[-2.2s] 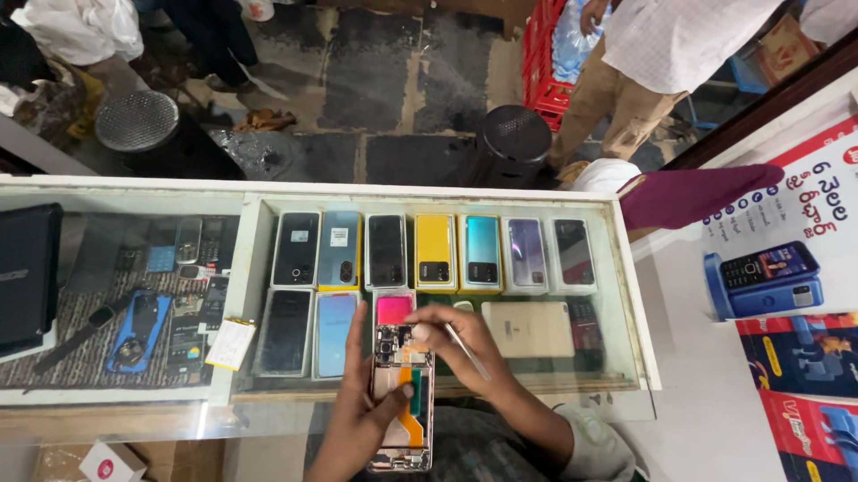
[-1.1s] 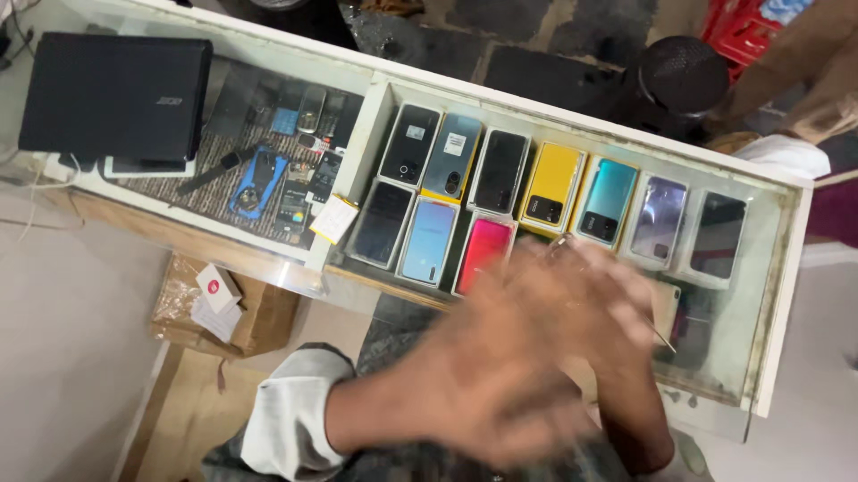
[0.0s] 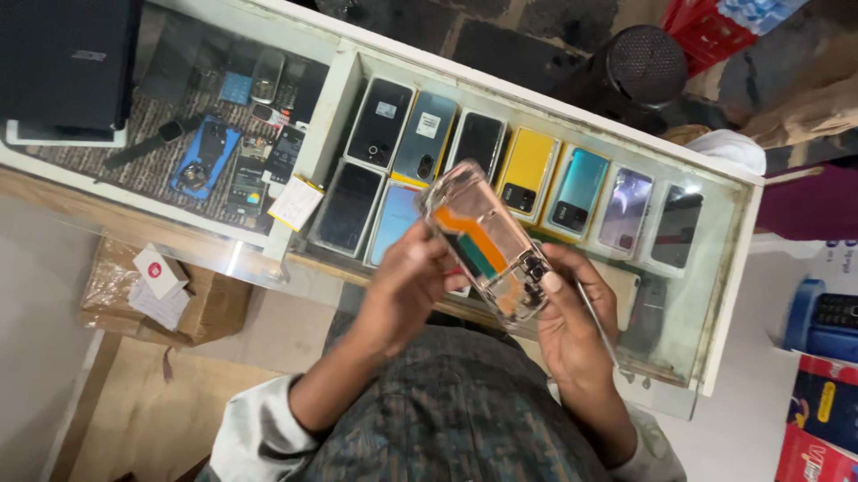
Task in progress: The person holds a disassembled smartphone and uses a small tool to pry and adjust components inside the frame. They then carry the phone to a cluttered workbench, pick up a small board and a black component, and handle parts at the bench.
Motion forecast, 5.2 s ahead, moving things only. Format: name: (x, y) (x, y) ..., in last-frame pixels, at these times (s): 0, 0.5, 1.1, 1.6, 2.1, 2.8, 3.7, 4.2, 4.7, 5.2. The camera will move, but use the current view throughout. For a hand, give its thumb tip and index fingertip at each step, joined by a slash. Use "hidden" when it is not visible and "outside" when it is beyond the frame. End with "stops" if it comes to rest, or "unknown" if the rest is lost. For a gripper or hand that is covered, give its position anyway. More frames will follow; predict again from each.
disassembled smartphone with orange flex cable: (488, 245) (453, 259) (443, 283) (445, 295) (447, 295) (456, 291) (404, 298) (299, 326) (202, 328) (146, 354)
thin metal pry tool: (595, 321) (619, 337) (604, 371) (595, 392) (574, 395) (571, 375) (522, 350) (433, 346) (318, 343) (253, 426)
left hand: (427, 245)/(459, 204) (469, 262)/(481, 236) (462, 296)/(473, 287) (469, 311)/(481, 300) (472, 307)/(479, 303) (478, 301)/(484, 307) (422, 304)/(434, 298) (309, 333)/(329, 322) (208, 336)/(231, 327) (153, 366)/(180, 345)
right hand: (549, 278)/(547, 249) (643, 312)/(575, 270) (556, 352)/(572, 339) (543, 354)/(564, 349) (529, 347)/(553, 344) (529, 324)/(551, 328) (480, 311)/(497, 298) (387, 321)/(397, 308) (284, 324)/(303, 313) (219, 372)/(236, 367)

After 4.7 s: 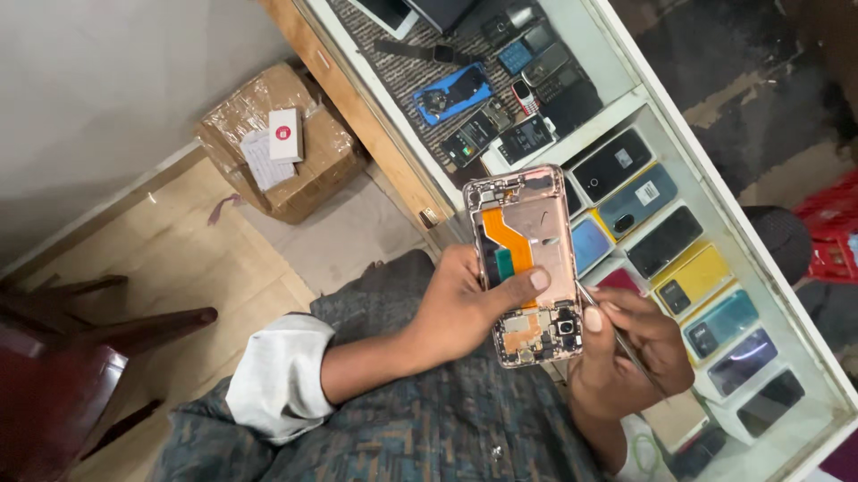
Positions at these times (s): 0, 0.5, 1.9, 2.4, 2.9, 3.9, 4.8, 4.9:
disassembled smartphone with orange flex cable: (527, 266) (500, 264) (548, 299) (559, 300) (570, 304) (579, 315) (596, 363) (596, 362)
thin metal pry tool: (623, 343) (585, 382) (736, 424) (684, 375) (697, 374) (710, 415) (708, 390) (707, 390)
left hand: (542, 279)/(548, 281) (518, 281)/(532, 276) (562, 314)/(575, 303) (578, 315)/(589, 307) (580, 312)/(591, 302) (592, 325)/(601, 313) (603, 382)/(605, 376) (601, 380)/(601, 373)
right hand: (598, 309)/(613, 310) (560, 319)/(582, 326) (706, 394)/(648, 358) (650, 362)/(624, 331) (657, 352)/(621, 331) (730, 404)/(658, 379) (684, 373)/(656, 353) (676, 373)/(652, 352)

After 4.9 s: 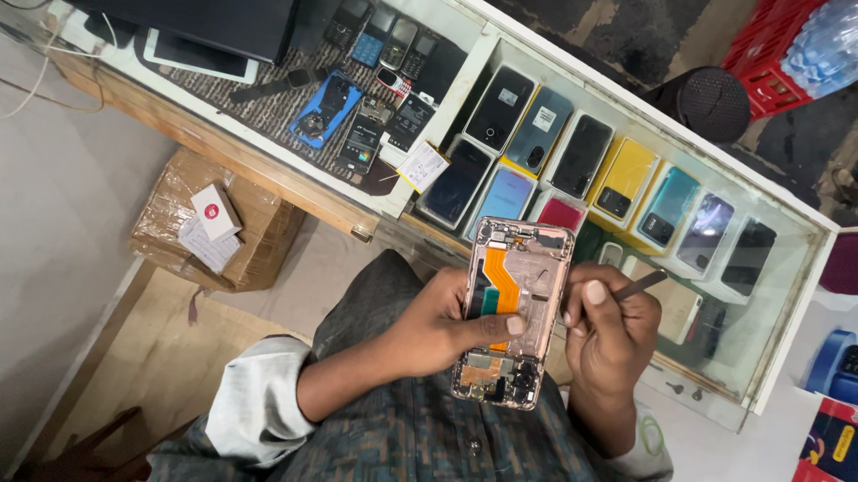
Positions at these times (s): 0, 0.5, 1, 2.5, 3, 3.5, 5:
disassembled smartphone with orange flex cable: (513, 312) (521, 313) (533, 326) (495, 322) (499, 325) (504, 324) (527, 323)
thin metal pry tool: (630, 289) (638, 294) (639, 303) hidden hidden hidden (661, 279)
left hand: (521, 328)/(525, 319) (530, 329)/(541, 316) (538, 340)/(530, 342) (507, 331)/(510, 332) (510, 334)/(509, 342) (512, 335)/(506, 350) (524, 319)/(526, 325)
right hand: (597, 286)/(574, 275) (607, 289)/(584, 282) (603, 302)/(585, 296) unknown

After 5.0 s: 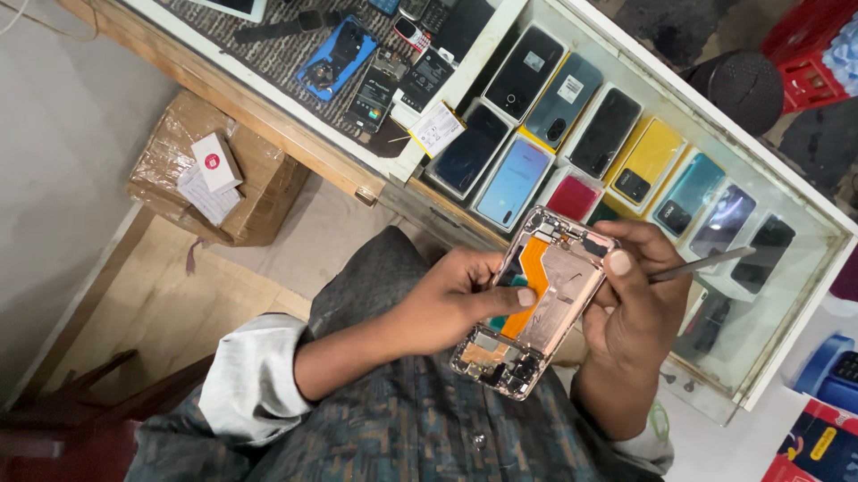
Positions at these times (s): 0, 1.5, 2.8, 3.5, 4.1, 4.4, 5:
disassembled smartphone with orange flex cable: (534, 303) (574, 294) (636, 307) (519, 333) (453, 368) (447, 384) (508, 439)
thin metal pry tool: (684, 269) (731, 312) (782, 295) (667, 308) (571, 397) (576, 415) outside
left hand: (531, 299)/(532, 305) (579, 270)/(581, 264) (628, 283)/(615, 300) (520, 278)/(526, 294) (446, 328)/(454, 347) (441, 344)/(445, 363) (497, 404)/(508, 415)
right hand: (619, 259)/(611, 234) (646, 275)/(650, 269) (708, 273)/(720, 248) (607, 285)/(608, 267) (528, 353)/(549, 340) (533, 376)/(541, 361) outside

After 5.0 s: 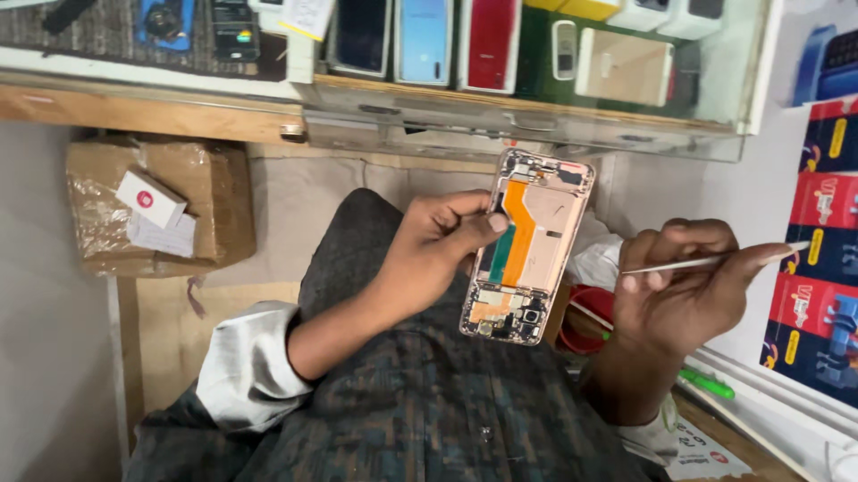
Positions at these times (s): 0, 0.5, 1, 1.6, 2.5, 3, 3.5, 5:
disassembled smartphone with orange flex cable: (527, 248) (594, 294) (617, 306) (620, 318) (623, 320) (628, 318) (600, 295) (512, 258)
thin metal pry tool: (711, 260) (702, 340) (721, 345) (727, 364) (741, 339) (742, 360) (736, 306) (623, 261)
left hand: (499, 221)/(517, 228) (573, 276)/(580, 276) (600, 290)/(603, 292) (602, 306)/(601, 309) (607, 300)/(621, 301) (610, 298)/(622, 299) (575, 276)/(588, 277) (491, 232)/(516, 227)
right hand: (780, 265)/(679, 249) (672, 311)/(685, 296) (694, 311)/(710, 297) (690, 322)/(712, 313) (705, 313)/(700, 303) (713, 317)/(722, 315) (691, 278)/(695, 274) (585, 234)/(593, 229)

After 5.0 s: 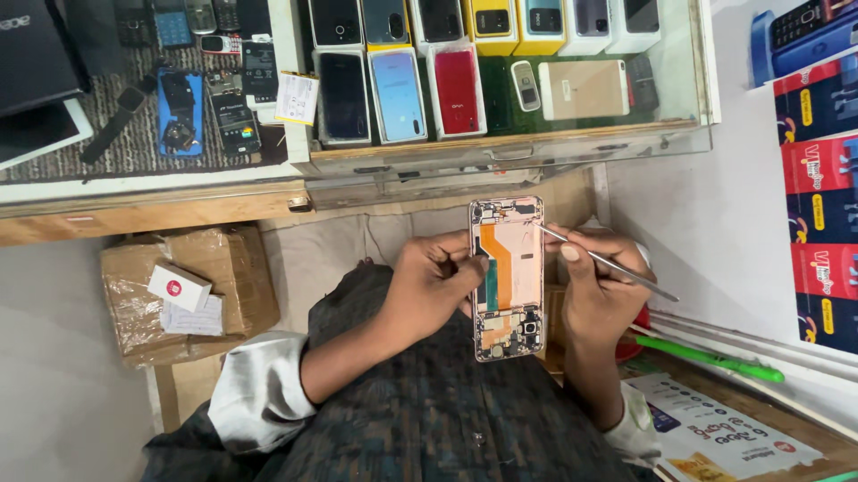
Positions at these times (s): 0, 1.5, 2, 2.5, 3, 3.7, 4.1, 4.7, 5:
disassembled smartphone with orange flex cable: (508, 278) (509, 268) (517, 270) (525, 274) (534, 280) (529, 280) (520, 274) (506, 271) (488, 269)
thin metal pry tool: (607, 262) (528, 243) (539, 242) (547, 278) (551, 289) (545, 290) (568, 287) (635, 248) (624, 231)
left hand: (485, 258)/(506, 250) (497, 262)/(513, 250) (499, 255)/(520, 241) (506, 257)/(527, 247) (514, 258)/(533, 250) (511, 253)/(527, 255) (498, 247)/(515, 247) (485, 235)/(498, 240) (466, 233)/(478, 236)
right hand: (568, 244)/(575, 239) (531, 218)/(536, 211) (535, 230)/(544, 224) (545, 263)/(550, 243) (540, 266)/(550, 258) (540, 283)/(541, 272) (544, 284)/(551, 282) (620, 251)/(615, 253) (589, 233)/(595, 231)

